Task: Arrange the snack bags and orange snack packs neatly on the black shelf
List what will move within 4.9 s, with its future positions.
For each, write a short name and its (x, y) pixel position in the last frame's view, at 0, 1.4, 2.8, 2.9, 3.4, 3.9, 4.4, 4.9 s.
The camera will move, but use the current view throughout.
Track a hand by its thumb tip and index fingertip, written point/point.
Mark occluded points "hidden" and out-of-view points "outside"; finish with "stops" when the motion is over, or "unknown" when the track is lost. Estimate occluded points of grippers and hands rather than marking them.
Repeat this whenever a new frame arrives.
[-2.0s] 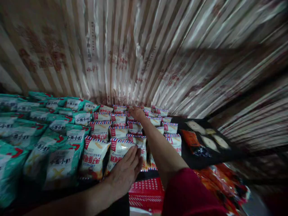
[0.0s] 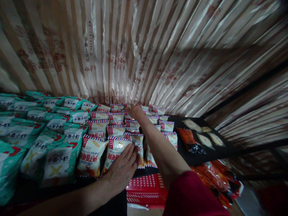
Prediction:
white snack bag with striped edges: (151, 155) (151, 155) (162, 154) (163, 154) (158, 154) (161, 155) (158, 152) (161, 151)
left hand: (135, 166)/(137, 156) (139, 166)/(141, 157) (152, 167)/(150, 153) (153, 168)/(151, 153) (155, 175)/(152, 158) (155, 176)/(154, 159) (157, 172)/(156, 157) (159, 167)/(157, 152)
right hand: (127, 108)/(130, 108) (138, 144)/(132, 139) (163, 167)/(159, 155) (164, 167)/(159, 155) (162, 167)/(157, 155) (165, 173)/(159, 161) (169, 171)/(163, 160) (169, 169)/(162, 158)

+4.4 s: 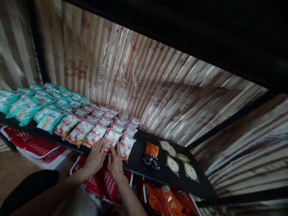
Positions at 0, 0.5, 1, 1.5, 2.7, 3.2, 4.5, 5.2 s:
left hand: (103, 153)/(107, 143) (105, 149)/(108, 137) (105, 152)/(110, 141) (105, 152)/(110, 141) (105, 148)/(111, 140) (108, 144)/(114, 136) (111, 139)/(115, 131) (112, 139)/(116, 131)
right hand: (111, 156)/(111, 145) (111, 153)/(111, 145) (111, 152)/(113, 143) (110, 151)/(113, 143) (110, 153)/(113, 143) (109, 151)/(114, 143) (120, 130)/(119, 123) (116, 123)/(115, 125)

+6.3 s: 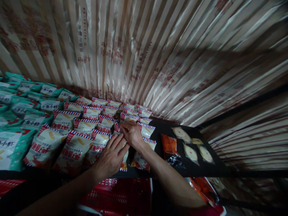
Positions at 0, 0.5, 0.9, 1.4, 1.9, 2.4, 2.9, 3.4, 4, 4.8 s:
white snack bag with striped edges: (129, 118) (129, 118) (127, 119) (127, 119) (125, 119) (122, 118) (121, 119) (125, 120) stops
left hand: (123, 155)/(130, 145) (125, 156)/(131, 143) (123, 138)/(128, 131) (123, 114)/(124, 115) (122, 114)/(124, 115) (118, 112)/(120, 114) (118, 112)/(120, 115) (124, 108)/(125, 110) stops
right hand: (120, 126)/(119, 130) (125, 122)/(122, 121) (132, 117)/(129, 117) (133, 117)/(131, 118) (130, 117)/(130, 118) (126, 116)/(126, 113) (126, 116)/(125, 116) (134, 109)/(133, 111) (133, 111)/(133, 112) (134, 111)/(133, 110)

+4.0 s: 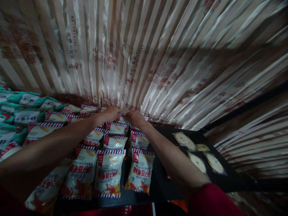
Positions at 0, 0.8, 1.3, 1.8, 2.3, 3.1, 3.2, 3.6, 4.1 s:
left hand: (118, 114)/(120, 116) (118, 114)/(118, 116) (116, 113)/(117, 114) (114, 112)/(115, 113) (111, 112)/(112, 114) (115, 107)/(116, 110) (115, 108)/(117, 110) stops
right hand: (127, 117)/(127, 118) (128, 118)/(127, 117) (129, 117)/(127, 116) (127, 116)/(126, 116) (125, 116)/(123, 116) (127, 110)/(127, 110) (128, 111)/(127, 110) (128, 111)/(128, 111) (125, 111)/(126, 111)

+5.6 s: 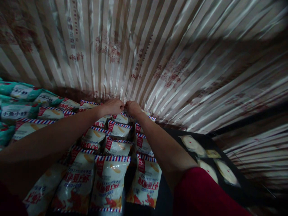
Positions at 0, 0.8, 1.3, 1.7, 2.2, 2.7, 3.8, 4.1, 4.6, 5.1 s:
white snack bag with striped edges: (145, 181) (145, 181) (145, 181) (145, 181) (145, 181) (142, 176) (139, 174) (139, 177) stops
white snack bag with striped edges: hidden (145, 118) (145, 118) (147, 119) (150, 122) stops
left hand: (122, 109)/(122, 111) (126, 110)/(126, 112) (131, 112)/(132, 114) (139, 114)/(139, 118) (159, 209)/(161, 202) outside outside/(155, 201) (146, 201)/(151, 181) (143, 198)/(147, 172) (143, 198)/(147, 172)
right hand: (126, 107)/(127, 107) (142, 104)/(139, 104) (155, 113)/(152, 113) (157, 116)/(154, 117) (173, 138)/(169, 131) (153, 200)/(160, 177) (151, 200)/(150, 181) (154, 177)/(154, 164) (149, 171)/(148, 159) (149, 169)/(146, 158)

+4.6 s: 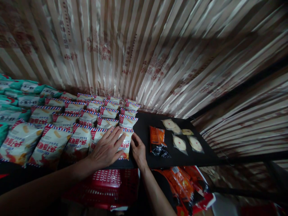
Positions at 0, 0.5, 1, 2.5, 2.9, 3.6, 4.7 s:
right hand: (130, 139)/(131, 133) (130, 137)/(129, 132) (136, 133)/(129, 129) (134, 130)/(128, 126) (130, 131)/(128, 125) (127, 130)/(127, 125) (133, 128)/(132, 124)

